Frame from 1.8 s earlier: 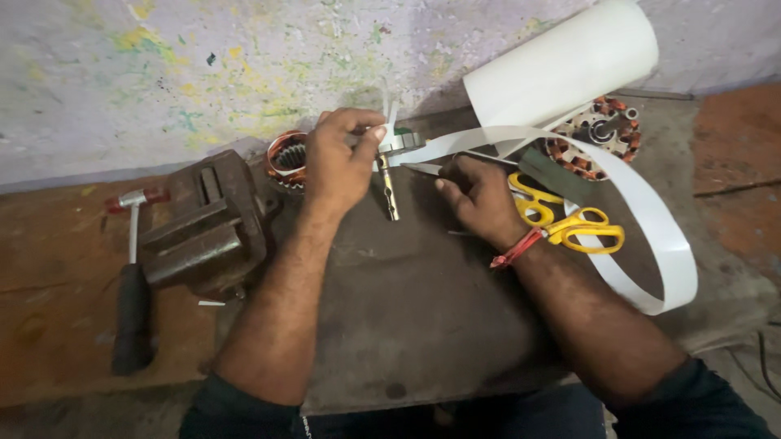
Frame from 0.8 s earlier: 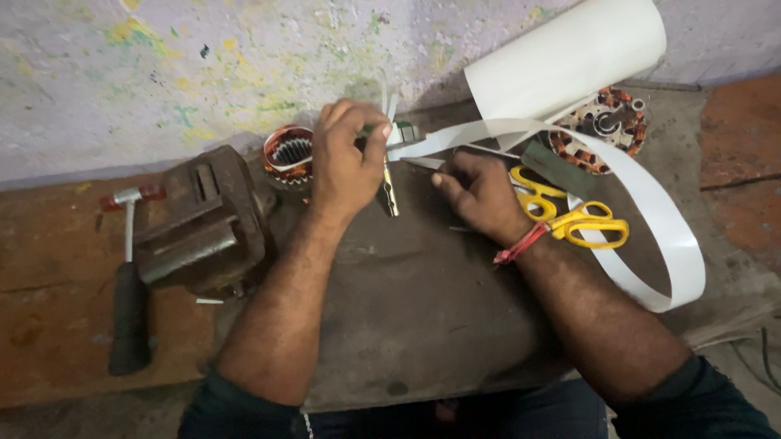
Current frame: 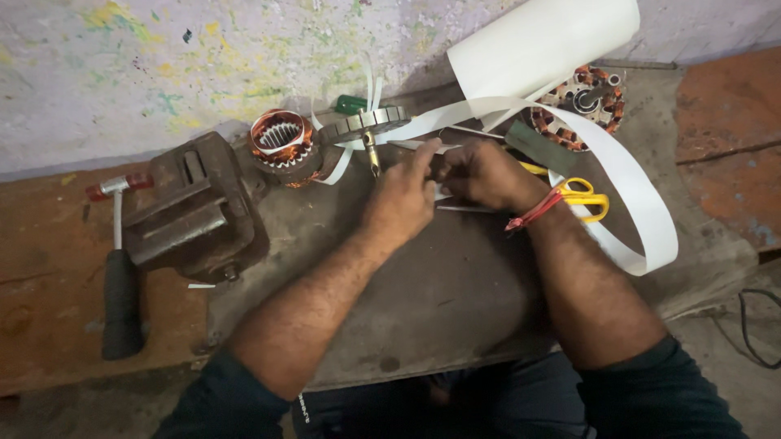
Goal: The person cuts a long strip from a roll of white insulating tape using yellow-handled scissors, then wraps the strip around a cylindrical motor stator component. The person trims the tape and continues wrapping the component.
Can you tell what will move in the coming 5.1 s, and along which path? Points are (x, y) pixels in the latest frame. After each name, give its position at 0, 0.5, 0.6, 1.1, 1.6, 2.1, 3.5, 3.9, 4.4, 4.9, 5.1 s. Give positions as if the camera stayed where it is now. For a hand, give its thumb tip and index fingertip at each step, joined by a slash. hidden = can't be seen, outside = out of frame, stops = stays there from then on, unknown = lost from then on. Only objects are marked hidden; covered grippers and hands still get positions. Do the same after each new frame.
yellow-handled scissors: (558, 202) (552, 201) (552, 202) (552, 200) (552, 198) (555, 199) (549, 206) (543, 202) (540, 201) (546, 207) (576, 220)
left hand: (434, 182)/(433, 138) (433, 189)/(435, 157) (434, 188)/(435, 168) (436, 190)/(435, 190) (435, 193)/(436, 194) (426, 201)/(435, 196) (446, 197)/(431, 193) stops
right hand: (446, 187)/(442, 178) (448, 188)/(438, 176) (449, 188)/(441, 177) (452, 192)/(453, 183) (454, 194)/(457, 190) (463, 200)/(454, 195) (477, 193)/(464, 178) (461, 186)/(468, 176) (455, 189)/(455, 177) (463, 184)/(462, 173) (469, 181)/(474, 175)

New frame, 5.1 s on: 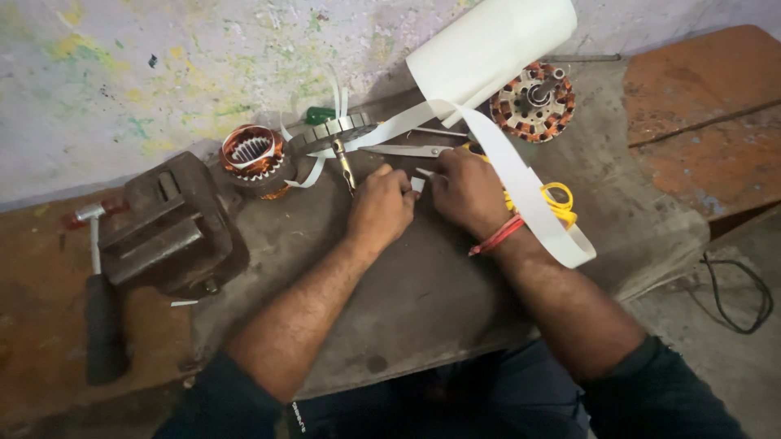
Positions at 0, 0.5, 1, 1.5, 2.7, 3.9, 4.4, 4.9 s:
small white insulation piece: (417, 184) (413, 185) (411, 185) (411, 184) (412, 184) (399, 152) (397, 171) (384, 166)
yellow-handled scissors: (537, 202) (528, 203) (499, 196) (505, 201) (509, 205) (517, 197) stops
left hand: (416, 194)/(404, 194) (393, 184)/(397, 153) (399, 197)/(408, 144) (400, 199)/(407, 162) (399, 194)/(407, 164) (387, 158)/(380, 141) (387, 170)/(384, 163) (378, 166)/(374, 164)
right hand: (436, 176)/(439, 170) (433, 191)/(422, 178) (434, 192)/(424, 183) (437, 203)/(419, 188) (443, 220)/(426, 200) (408, 151)/(412, 150) (400, 167)/(405, 168) (390, 182)/(383, 156)

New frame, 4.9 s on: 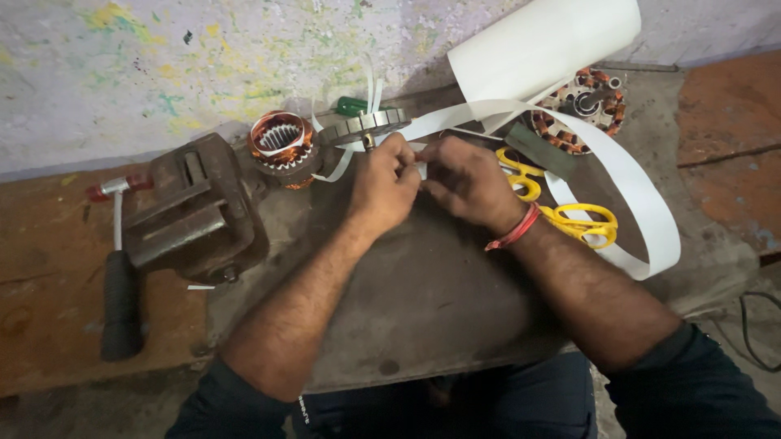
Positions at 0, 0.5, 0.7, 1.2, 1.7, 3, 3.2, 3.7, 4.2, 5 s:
slotted metal stator core with shaft: (364, 128) (386, 121) (376, 123) (382, 114) (398, 126) (402, 121) (404, 116) (401, 115) (400, 123) (401, 124)
small white insulation piece: (421, 169) (432, 167) (431, 166) (433, 155) (417, 131) (418, 120) (416, 120) hidden hidden (418, 117)
left hand: (414, 168)/(410, 165) (394, 141)/(387, 119) (375, 137)/(365, 101) (391, 125)/(371, 114) (401, 149)/(385, 125) (395, 129)/(392, 125) (402, 135)/(394, 122) (404, 136)/(395, 113) (407, 142)/(394, 113) (410, 149)/(392, 117)
right hand: (426, 187)/(422, 159) (433, 177)/(442, 161) (432, 176)/(443, 161) (432, 167)/(446, 153) (416, 140)/(427, 126) (409, 146)/(416, 141) (408, 144)/(414, 137) (410, 130)/(413, 128) stops

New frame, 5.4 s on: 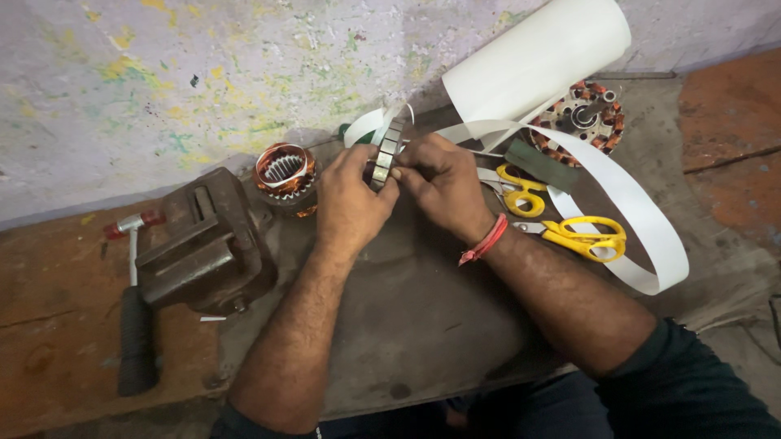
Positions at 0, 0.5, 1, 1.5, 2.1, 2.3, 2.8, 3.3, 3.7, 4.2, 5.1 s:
slotted metal stator core with shaft: (386, 155) (385, 153) (380, 151) (383, 149) (387, 154) (394, 157) (407, 179) stops
left hand: (391, 175)/(376, 152) (391, 173)/(377, 151) (385, 172)/(367, 136) (384, 173)/(373, 128) (393, 177)/(380, 131) (401, 184)/(387, 144) (390, 178)/(399, 172) (386, 181)/(394, 169) (386, 178)/(395, 161) (387, 185)/(395, 169) (385, 182)/(396, 168)
right hand: (397, 172)/(402, 161) (395, 168)/(411, 158) (400, 169)/(415, 157) (399, 166)/(406, 159) (397, 166)/(406, 153) (407, 177)/(410, 125) (419, 189)/(411, 136) (416, 184)/(408, 137) (418, 185)/(410, 138) (417, 184)/(409, 142) (423, 181)/(407, 139)

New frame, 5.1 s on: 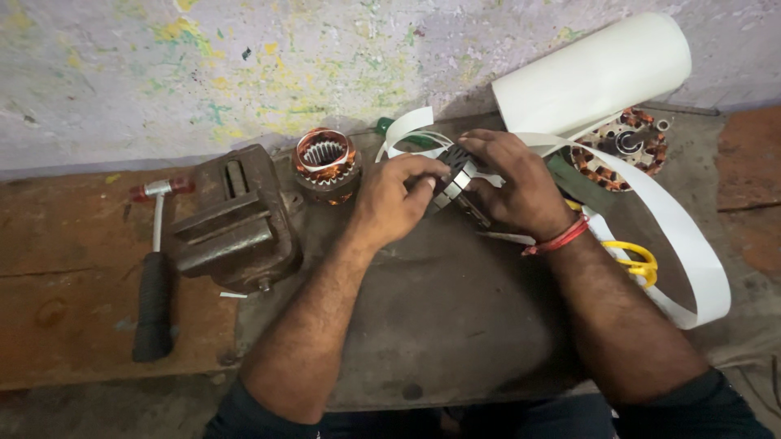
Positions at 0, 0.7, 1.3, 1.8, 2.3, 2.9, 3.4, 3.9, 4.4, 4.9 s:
slotted metal stator core with shaft: (451, 177) (455, 179) (429, 147) (434, 148) (452, 160) (459, 163) (458, 163) (458, 165) (455, 161) (430, 145)
large yellow-handled scissors: (571, 205) (571, 205) (571, 205) (571, 205) (571, 205) (571, 205) (571, 205) (571, 205) (571, 205) (547, 198)
left hand: (432, 180)/(445, 167) (453, 203)/(450, 171) (424, 158)/(415, 134) (429, 161)/(421, 139) (449, 177)/(442, 154) (456, 184)/(454, 155) (457, 182)/(455, 155) (458, 187)/(455, 158) (450, 178)/(446, 150) (415, 151)/(409, 129)
right hand: (470, 183)/(463, 139) (477, 172)/(470, 134) (450, 184)/(460, 162) (452, 189)/(457, 174) (461, 171)/(463, 167) (466, 174)/(467, 173) (459, 171)/(459, 179) (459, 168)/(460, 182) (461, 168)/(465, 175) (504, 180)/(499, 171)

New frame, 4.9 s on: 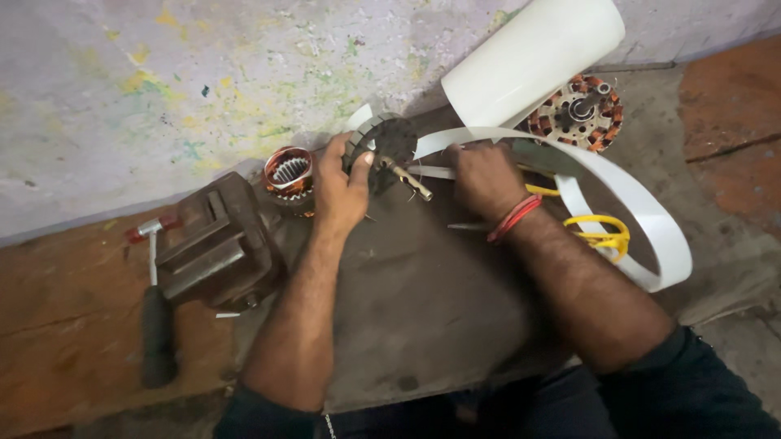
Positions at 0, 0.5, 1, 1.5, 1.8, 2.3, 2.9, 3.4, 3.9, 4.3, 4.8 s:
large yellow-handled scissors: (494, 179) (444, 169) (427, 198) (424, 199) (439, 203) (423, 202) (427, 203) (464, 225) (507, 252) (507, 252) hidden
left hand: (369, 156)/(359, 136) (370, 153)/(362, 133) (375, 154)/(365, 131) (376, 154)/(366, 134) (375, 159)/(365, 138) (374, 159)/(360, 140) (376, 158)/(364, 138) (377, 157)/(365, 130) (378, 157)/(370, 130) stops
right hand: (463, 168)/(458, 160) (434, 180)/(426, 144) (419, 200)/(408, 162) (412, 200)/(403, 161) (418, 189)/(404, 164) (421, 199)/(402, 163) (420, 196)/(401, 164) (425, 196)/(416, 164) (419, 167)/(414, 146) (394, 163)/(384, 145) (396, 163)/(388, 144)

